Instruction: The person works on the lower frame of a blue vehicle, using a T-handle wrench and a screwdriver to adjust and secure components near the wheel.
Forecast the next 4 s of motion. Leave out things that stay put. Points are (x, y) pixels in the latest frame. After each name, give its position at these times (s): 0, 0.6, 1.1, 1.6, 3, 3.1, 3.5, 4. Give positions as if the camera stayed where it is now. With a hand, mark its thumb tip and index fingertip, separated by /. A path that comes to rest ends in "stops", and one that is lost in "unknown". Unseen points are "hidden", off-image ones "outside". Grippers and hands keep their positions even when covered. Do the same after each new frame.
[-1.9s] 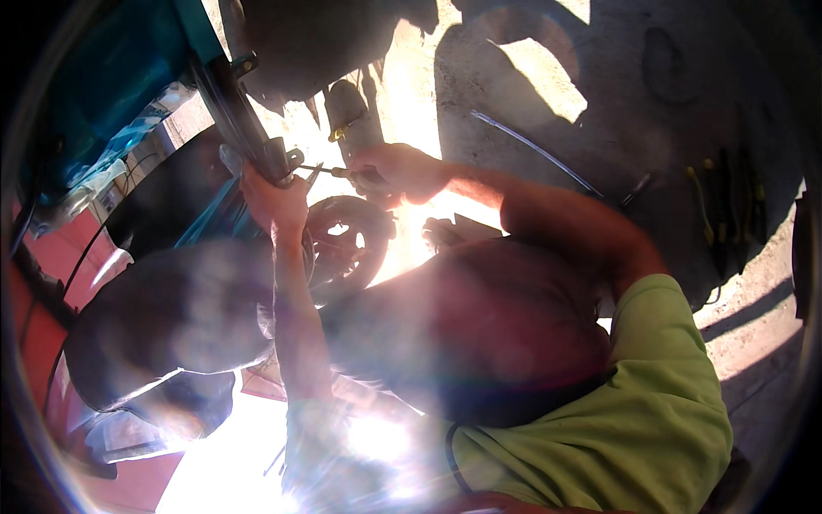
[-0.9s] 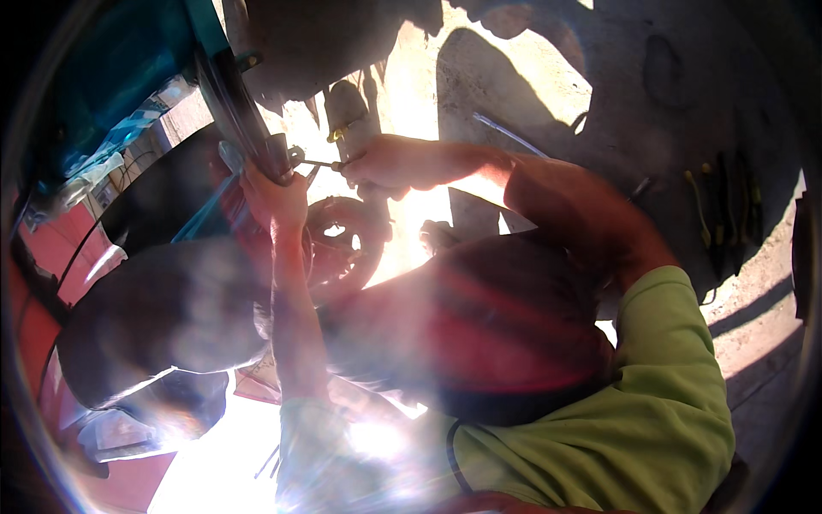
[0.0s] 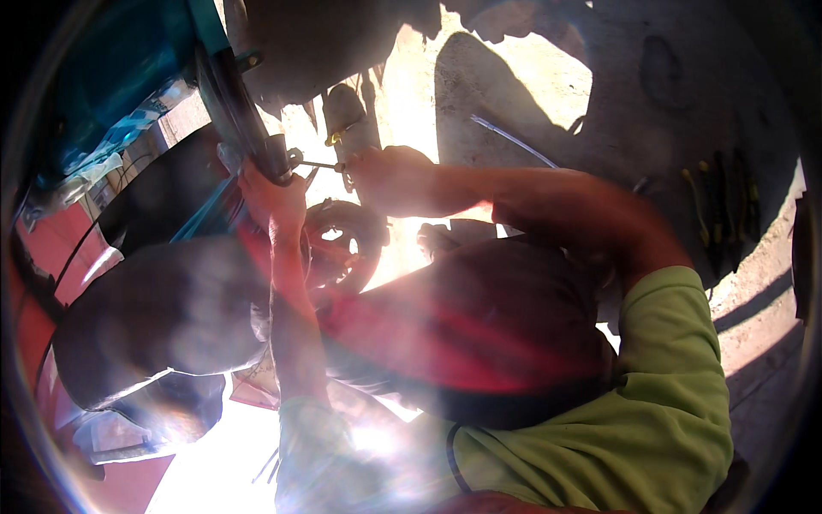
right hand: (361, 183)/(363, 175) (349, 178)/(357, 188) (358, 169)/(359, 178) (362, 179)/(367, 169) (360, 174)/(371, 173) (365, 168)/(372, 160) (347, 159)/(341, 167) (365, 175)/(362, 160)

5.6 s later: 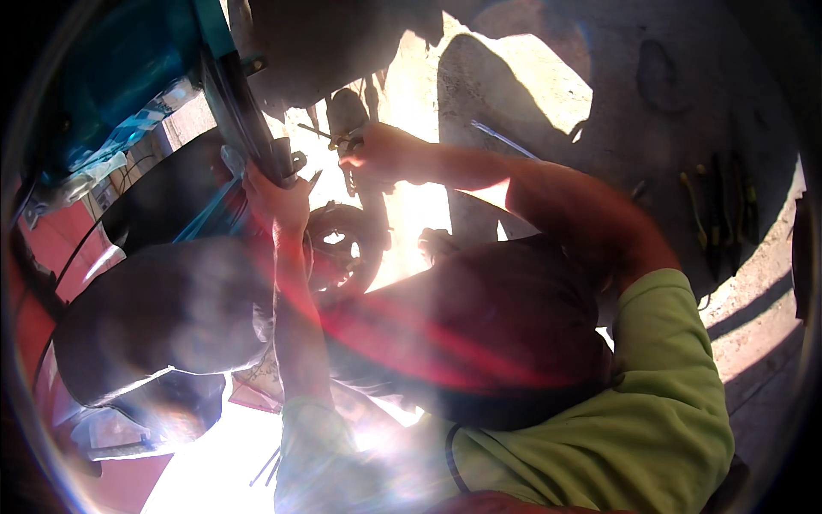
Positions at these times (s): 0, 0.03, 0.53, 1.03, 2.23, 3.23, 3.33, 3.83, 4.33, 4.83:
screwdriver with dark handle: (344, 141) (340, 135) (356, 169) (355, 172) (354, 161) stops
right hand: (351, 165)/(355, 169) (345, 161)/(350, 167) (363, 182)/(374, 190) (368, 188)/(370, 183) (366, 170)/(370, 166) (374, 171)/(377, 168) (371, 171)/(372, 168) (352, 177)/(361, 191) (368, 169)/(382, 168) (362, 157)/(373, 176)

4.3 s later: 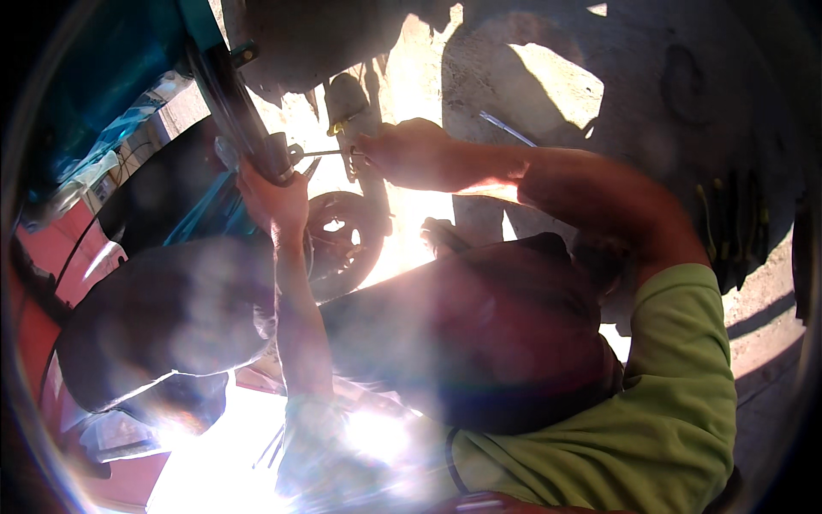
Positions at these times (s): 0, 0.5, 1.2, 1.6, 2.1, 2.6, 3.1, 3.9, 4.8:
right hand: (368, 163)/(383, 161) (362, 152)/(373, 171) (358, 155)/(369, 173) (369, 160)/(377, 154) (358, 169)/(364, 178) (374, 164)/(374, 155) (361, 161)/(365, 177) (360, 155)/(371, 168) (364, 149)/(371, 164)

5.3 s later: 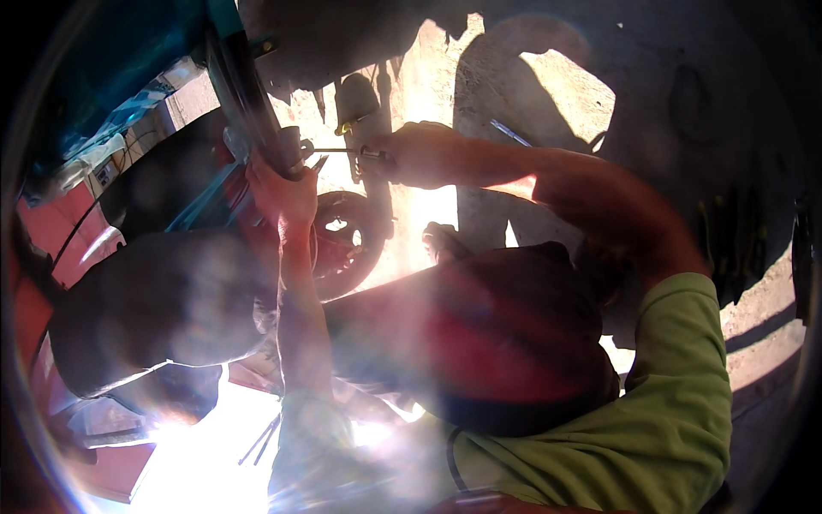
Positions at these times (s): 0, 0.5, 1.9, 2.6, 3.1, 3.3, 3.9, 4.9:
screwdriver with dark handle: (365, 152) (362, 150) (359, 149) (362, 150) (358, 146) (357, 152) (388, 149) (362, 164)
right hand: (385, 164)/(381, 156) (370, 142)/(381, 163) (376, 159)/(379, 152) (366, 161)/(373, 167) (358, 145)/(369, 157) (363, 157)/(369, 170) (390, 173)/(380, 148) (380, 180)/(361, 166)

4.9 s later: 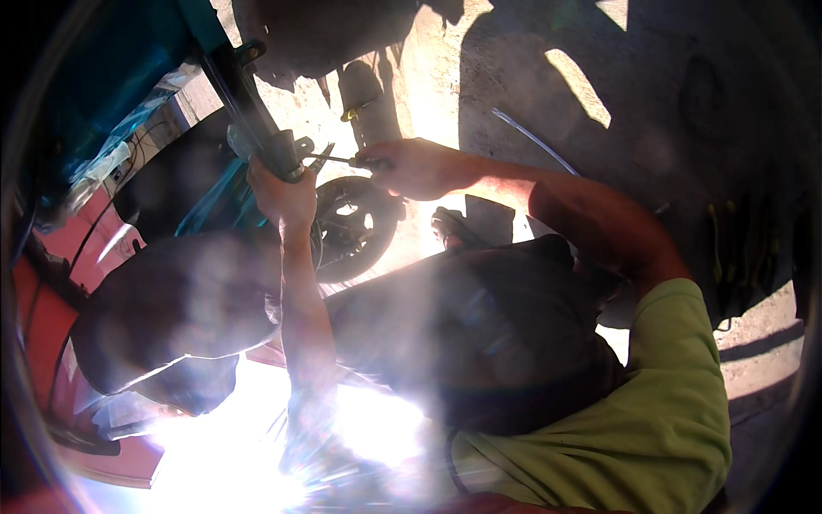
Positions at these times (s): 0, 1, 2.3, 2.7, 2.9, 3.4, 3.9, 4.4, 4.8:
screwdriver with dark handle: (360, 162) (359, 163) (358, 155) (357, 146) (354, 144) (355, 149) stops
right hand: (377, 178)/(359, 163) (379, 177)/(360, 163) (361, 149)/(365, 161) (374, 158)/(379, 152) (376, 154)/(378, 139) (369, 157)/(378, 158) (367, 148)/(364, 151) (378, 165)/(383, 156) (356, 145)/(362, 164)

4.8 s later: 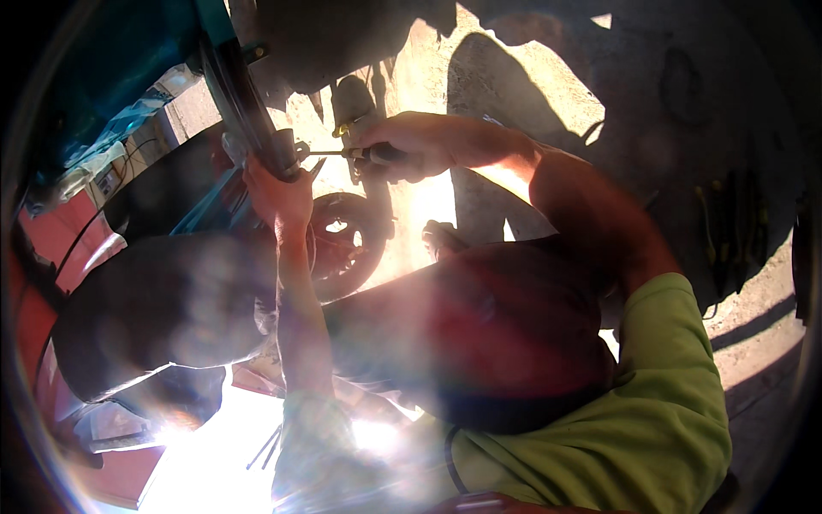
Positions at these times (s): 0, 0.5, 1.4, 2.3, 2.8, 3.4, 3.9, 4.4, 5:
right hand: (357, 145)/(362, 165) (377, 164)/(383, 167) (368, 170)/(372, 186) (370, 173)/(368, 184) (369, 159)/(379, 166) (383, 161)/(379, 155) (370, 145)/(369, 161) (377, 152)/(376, 156) (376, 160)/(380, 155)

